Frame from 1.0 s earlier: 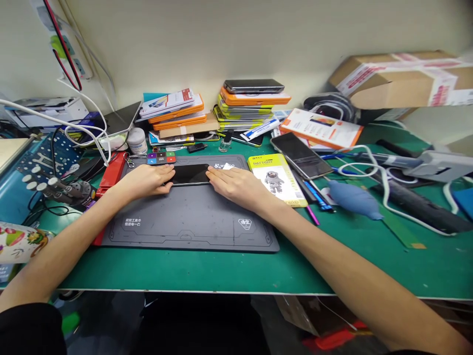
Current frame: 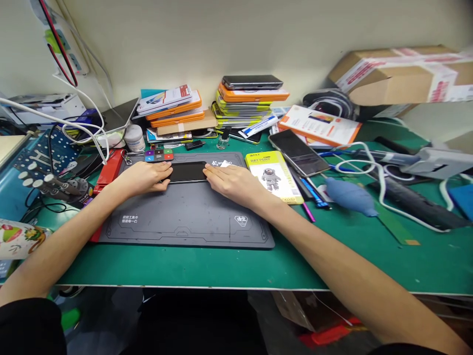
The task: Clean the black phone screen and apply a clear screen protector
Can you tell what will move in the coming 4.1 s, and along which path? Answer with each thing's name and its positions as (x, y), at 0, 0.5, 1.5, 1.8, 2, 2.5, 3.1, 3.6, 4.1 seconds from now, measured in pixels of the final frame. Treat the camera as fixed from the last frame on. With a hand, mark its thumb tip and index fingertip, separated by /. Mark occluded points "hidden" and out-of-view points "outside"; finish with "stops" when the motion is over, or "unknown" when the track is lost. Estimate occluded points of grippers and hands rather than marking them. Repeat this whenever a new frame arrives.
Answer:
clear screen protector: (188, 171) (188, 172) (142, 167) (153, 175) (148, 188) (150, 186) (156, 185) (142, 179) (146, 180)
left hand: (166, 180)/(173, 174) (166, 179)/(172, 173) (142, 137)/(146, 147) (144, 149)/(138, 156) (150, 151)/(143, 162) (157, 154)/(155, 148) (151, 152)/(158, 146) (132, 137)/(140, 138) (147, 153)/(151, 148)
right hand: (212, 177)/(201, 173) (212, 176)/(203, 172) (227, 150)/(216, 146) (222, 155)/(212, 151) (222, 155)/(212, 151) (222, 162)/(215, 159) (218, 165)/(212, 161) stops

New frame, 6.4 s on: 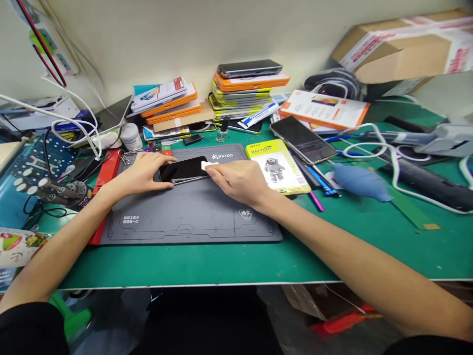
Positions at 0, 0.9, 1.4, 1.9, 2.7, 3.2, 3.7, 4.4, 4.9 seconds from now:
white cleaning wipe: (205, 166) (207, 168) (199, 172) (196, 176) (194, 170) (193, 175) (192, 180) (184, 171) (174, 172)
left hand: (173, 186)/(175, 164) (176, 189)/(176, 160) (176, 190)/(177, 161) (176, 191)/(177, 162) (175, 191)/(178, 162) (175, 190)/(181, 158) (174, 190)/(180, 156) (143, 142)/(160, 160) (134, 139)/(140, 165)
right hand: (208, 171)/(203, 172) (208, 172)/(204, 174) (199, 182)/(192, 179) (198, 188)/(188, 179) (191, 187)/(185, 170) (188, 195)/(184, 176) (190, 197)/(185, 181) (184, 191)/(178, 173) (169, 197)/(168, 173)

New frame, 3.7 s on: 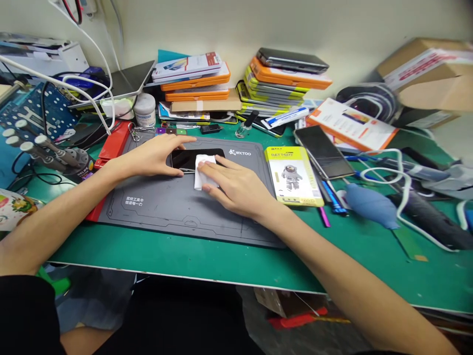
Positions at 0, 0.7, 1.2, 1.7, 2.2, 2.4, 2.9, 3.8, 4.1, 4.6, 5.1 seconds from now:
white cleaning wipe: (205, 169) (196, 157) (186, 156) (174, 155) (172, 160) (175, 163) (185, 163) (211, 165) stops
left hand: (182, 176)/(196, 140) (164, 112)/(175, 139) (153, 106)/(151, 140) (153, 110)/(145, 141) (154, 112)/(144, 141) (154, 114)/(142, 141) (155, 115)/(141, 141) (156, 118)/(145, 145) (152, 116)/(144, 143) (162, 132)/(146, 151) (164, 133)/(147, 152)
right hand: (201, 186)/(196, 168) (193, 178)/(188, 158) (177, 182)/(178, 156) (163, 182)/(168, 155) (162, 187)/(164, 159) (165, 197)/(167, 164) (173, 198)/(177, 163) (206, 191)/(204, 161) stops

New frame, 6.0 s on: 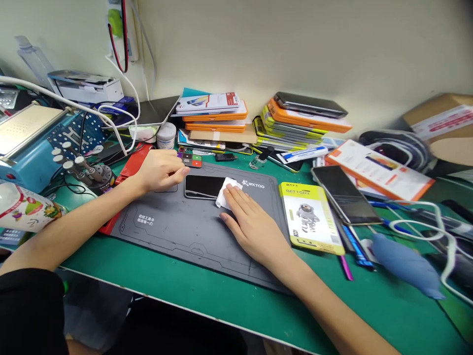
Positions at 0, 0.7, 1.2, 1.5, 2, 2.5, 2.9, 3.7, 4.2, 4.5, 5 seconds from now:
white cleaning wipe: (228, 192) (231, 196) (232, 195) (234, 199) (232, 198) (230, 200) (230, 196) (215, 179) (226, 181) (233, 192) (226, 186)
left hand: (188, 169)/(168, 180) (189, 166)/(169, 180) (187, 164)/(171, 180) (187, 165)/(172, 181) (187, 162)/(171, 178) (185, 157)/(173, 175) (184, 158)/(170, 176) (180, 153)/(162, 170) (182, 154)/(166, 174) (183, 154)/(166, 174) (182, 153)/(162, 171)
right hand: (221, 215)/(220, 187) (224, 213)/(225, 192) (225, 213)/(225, 193) (230, 214)/(227, 198) (230, 215)/(226, 194) (229, 223)/(224, 193) (222, 221)/(221, 189) (205, 200)/(208, 177) (216, 205)/(220, 177) (222, 219)/(225, 186) (214, 213)/(216, 183)

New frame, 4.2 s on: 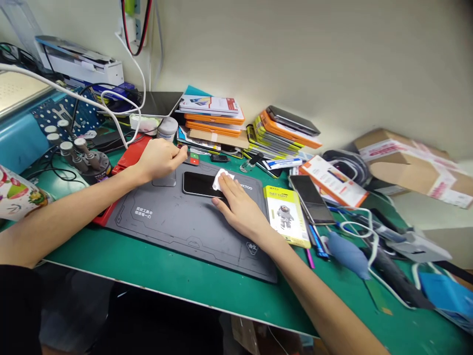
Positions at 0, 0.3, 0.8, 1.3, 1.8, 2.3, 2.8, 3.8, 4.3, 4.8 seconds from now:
white cleaning wipe: (222, 179) (228, 190) (223, 184) (219, 185) (202, 177) (194, 176) (187, 179) (226, 197) (228, 196) (229, 194)
right hand: (212, 201)/(216, 175) (217, 215)/(221, 184) (210, 209)/(213, 181) (204, 208)/(206, 181) (186, 204)/(193, 177) (175, 202)/(186, 174) (168, 209)/(182, 178) (219, 219)/(219, 189) (220, 222)/(222, 191) (221, 217)/(222, 189)

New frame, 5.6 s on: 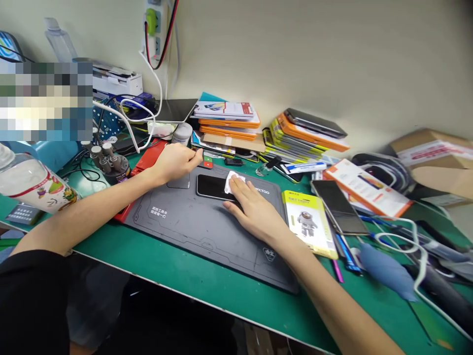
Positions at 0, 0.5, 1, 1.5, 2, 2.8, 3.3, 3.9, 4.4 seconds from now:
clear screen protector: (179, 180) (179, 181) (180, 179) (179, 179) (180, 179) (207, 164) (239, 180) (232, 178) (228, 182)
white cleaning wipe: (234, 181) (222, 180) (211, 182) (205, 188) (268, 200) (291, 202) hidden hidden hidden
left hand: (202, 151)/(186, 170) (201, 151)/(186, 171) (198, 146)/(186, 167) (190, 144)/(190, 147) (198, 160)/(192, 144) (210, 140)/(215, 119) (244, 181)/(230, 162) (214, 190)/(222, 163) (209, 194)/(214, 171)
right hand: (223, 203)/(225, 179) (212, 204)/(213, 178) (199, 209)/(201, 180) (206, 198)/(195, 189) (280, 197)/(265, 192) (251, 205)/(242, 181) (254, 202)/(256, 173) (242, 194)/(247, 165) (238, 195)/(242, 166)

